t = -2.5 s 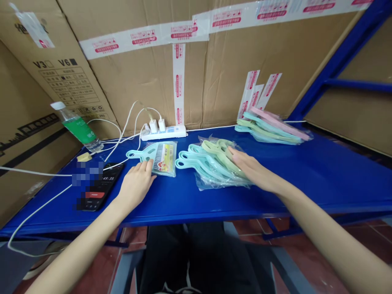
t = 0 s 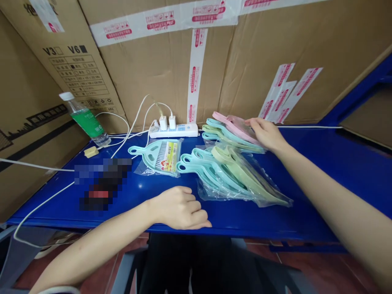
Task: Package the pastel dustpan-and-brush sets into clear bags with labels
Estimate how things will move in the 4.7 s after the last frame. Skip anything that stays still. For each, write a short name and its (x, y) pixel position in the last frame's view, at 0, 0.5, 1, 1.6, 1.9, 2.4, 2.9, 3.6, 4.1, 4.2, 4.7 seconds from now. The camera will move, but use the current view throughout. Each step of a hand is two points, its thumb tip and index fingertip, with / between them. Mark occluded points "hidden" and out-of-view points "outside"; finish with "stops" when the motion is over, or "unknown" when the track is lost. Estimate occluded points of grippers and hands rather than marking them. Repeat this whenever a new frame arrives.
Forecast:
left hand: (214, 224)/(192, 217) (208, 210)/(188, 210) (203, 204)/(185, 207) (199, 197)/(183, 202) (198, 197)/(183, 202) (198, 198)/(183, 203) (198, 198)/(183, 204) (198, 196)/(183, 201) (197, 196)/(183, 202) (198, 196)/(183, 202) (194, 188)/(181, 192)
right hand: (238, 122)/(238, 122) (233, 148)/(251, 157) (236, 147)/(258, 153) (239, 146)/(261, 150) (236, 149)/(258, 154) (242, 145)/(264, 150) (240, 149)/(259, 155) (243, 141)/(267, 149) (248, 136)/(266, 148) (255, 130)/(253, 143) (241, 147)/(235, 123)

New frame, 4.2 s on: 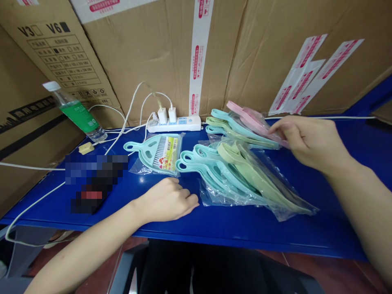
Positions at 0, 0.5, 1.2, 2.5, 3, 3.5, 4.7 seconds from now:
stack of bagged dustpan sets with pink one: (244, 127) (244, 126) (241, 124) (258, 122) (259, 126) hidden (285, 131)
stack of bagged mostly blue dustpan sets: (244, 178) (244, 178) (241, 173) (363, 177) outside outside (346, 179)
light green dustpan: (259, 174) (259, 174) (256, 168) outside outside outside hidden
left hand: (199, 201)/(183, 206) (195, 192)/(180, 195) (196, 171)/(191, 166) (298, 172)/(311, 146) (239, 140)/(233, 131) unknown
right hand: (274, 122)/(269, 138) (252, 142)/(246, 113) (253, 146)/(248, 115) (385, 181)/outside (314, 182)/(358, 144) (312, 181)/(348, 154) (222, 135)/(221, 126)

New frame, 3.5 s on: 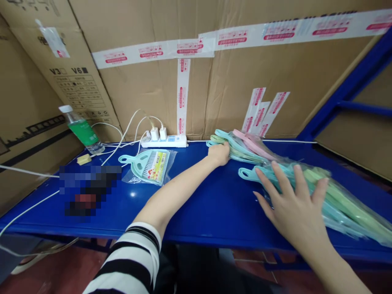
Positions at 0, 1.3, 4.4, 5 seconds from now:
stack of bagged dustpan sets with pink one: hidden (238, 152) (227, 150) (227, 150)
stack of bagged mostly blue dustpan sets: (318, 200) (254, 184) stops
light blue brush: (145, 165) (145, 165) (154, 172) (156, 172)
light blue dustpan: (149, 167) (149, 167) (159, 174) (160, 174)
yellow printed label: (158, 166) (158, 166) (169, 172) (169, 173)
clear plastic bag: (151, 168) (151, 168) (166, 176) (164, 177)
right hand: (257, 190)/(260, 169) (200, 153)/(200, 146) (175, 160)/(175, 155) (171, 177)/(176, 167)

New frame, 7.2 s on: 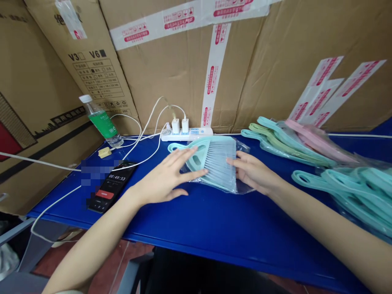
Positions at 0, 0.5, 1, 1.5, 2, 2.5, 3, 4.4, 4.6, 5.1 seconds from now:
light blue brush: (207, 160) (209, 160) (221, 148) (212, 163) (211, 164) (217, 170) (245, 166) (267, 184) (266, 188) (268, 189)
light blue dustpan: (211, 164) (215, 163) (227, 152) (218, 165) (216, 167) (219, 176) (213, 169) (232, 140) stops
yellow printed label: (199, 151) (199, 151) (199, 151) (199, 151) (199, 151) (199, 151) (199, 151) (199, 151) (199, 151) (221, 158)
clear plastic bag: (214, 167) (199, 165) (163, 151) (145, 149) (128, 151) stops
left hand: (185, 184)/(205, 170) (175, 166)/(183, 164) (148, 168)/(152, 168) (147, 160)/(145, 164) (172, 160)/(168, 148) (194, 176)/(196, 157) (188, 172)/(189, 153) (211, 132)/(214, 129) (213, 133)/(216, 131) (218, 168)/(221, 159)
right hand: (219, 160)/(220, 155) (225, 157)/(227, 155) (236, 149)/(234, 143) (227, 158)/(229, 151) (227, 159)/(228, 154) (218, 177)/(220, 179) (229, 171)/(245, 181) (244, 194)/(247, 200) (239, 203)/(242, 205) (243, 204)/(248, 208)

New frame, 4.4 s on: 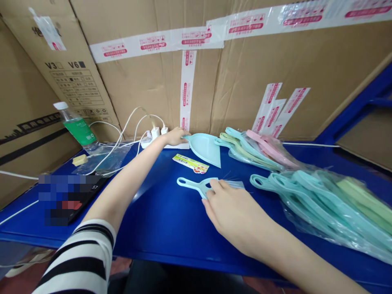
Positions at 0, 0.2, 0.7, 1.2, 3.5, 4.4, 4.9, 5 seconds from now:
light blue brush: (211, 188) (215, 192) (214, 192) (214, 185) (206, 208) stops
yellow printed label: (190, 163) (190, 163) (191, 166) (163, 157) (148, 155) stops
light green brush with gray bristles: hidden hidden hidden hidden (347, 158) (170, 168) (171, 174) (172, 180)
light green dustpan: (363, 200) (363, 200) (363, 200) (363, 200) (352, 167) (172, 172) (174, 178) (174, 184)
yellow printed label: hidden hidden hidden hidden hidden (170, 170) (172, 176) (173, 183)
clear plastic bag: hidden hidden hidden hidden (341, 154) (180, 177) (181, 182) (180, 187)
left hand: (187, 141)/(191, 139) (189, 143)/(193, 140) (190, 176)/(195, 166) (170, 165)/(170, 157) (187, 175)/(193, 167) (148, 178)/(158, 159) (144, 179)/(158, 164) (145, 180)/(158, 166)
right hand: (205, 199)/(210, 205) (203, 207)/(207, 210) (206, 208)/(211, 212) (202, 194)/(208, 198) (369, 193)/(361, 195) (200, 167)/(193, 162) (193, 161)/(194, 161) (187, 167)/(189, 163)

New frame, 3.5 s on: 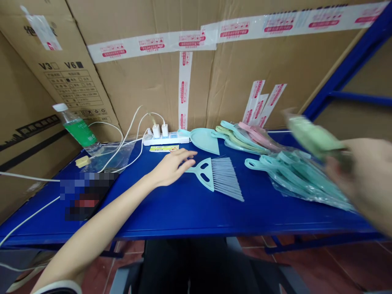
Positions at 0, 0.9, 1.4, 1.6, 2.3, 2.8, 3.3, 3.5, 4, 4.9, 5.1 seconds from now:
light green brush with gray bristles: (314, 136) (178, 159) (181, 163) (182, 168) (181, 168) (181, 168) (182, 169) (166, 192) (151, 197) (184, 163) (189, 158)
light green dustpan: (316, 139) (183, 161) (186, 165) (187, 170) (186, 170) (186, 170) (186, 172) (171, 195) (158, 199) (189, 166) (193, 162)
yellow printed label: hidden (191, 157) (196, 162) (197, 168) (195, 169) (194, 169) (205, 154) (196, 139) (164, 150) stops
clear plastic bag: (309, 133) (186, 165) (188, 167) (188, 170) (189, 171) (188, 171) (190, 175) (176, 197) (159, 201) (190, 168) (173, 174)
left hand: (196, 162)/(198, 156) (161, 168)/(166, 153) (158, 169)/(167, 157) (159, 170)/(167, 158) (159, 168)/(165, 158) (159, 168)/(166, 159) (159, 174)/(164, 163) (141, 195)/(146, 184) (124, 204)/(131, 191) (168, 185)/(183, 177) (146, 181)/(164, 171)
right hand: (327, 157)/(324, 161) (204, 156)/(198, 152) (200, 150)/(199, 151) (195, 155)/(194, 153) (199, 166)/(186, 148) (202, 169)/(188, 149) (202, 158)/(195, 156) (198, 146)/(191, 144) (169, 145)/(166, 148) (195, 158)/(194, 154) (200, 153)/(199, 149)

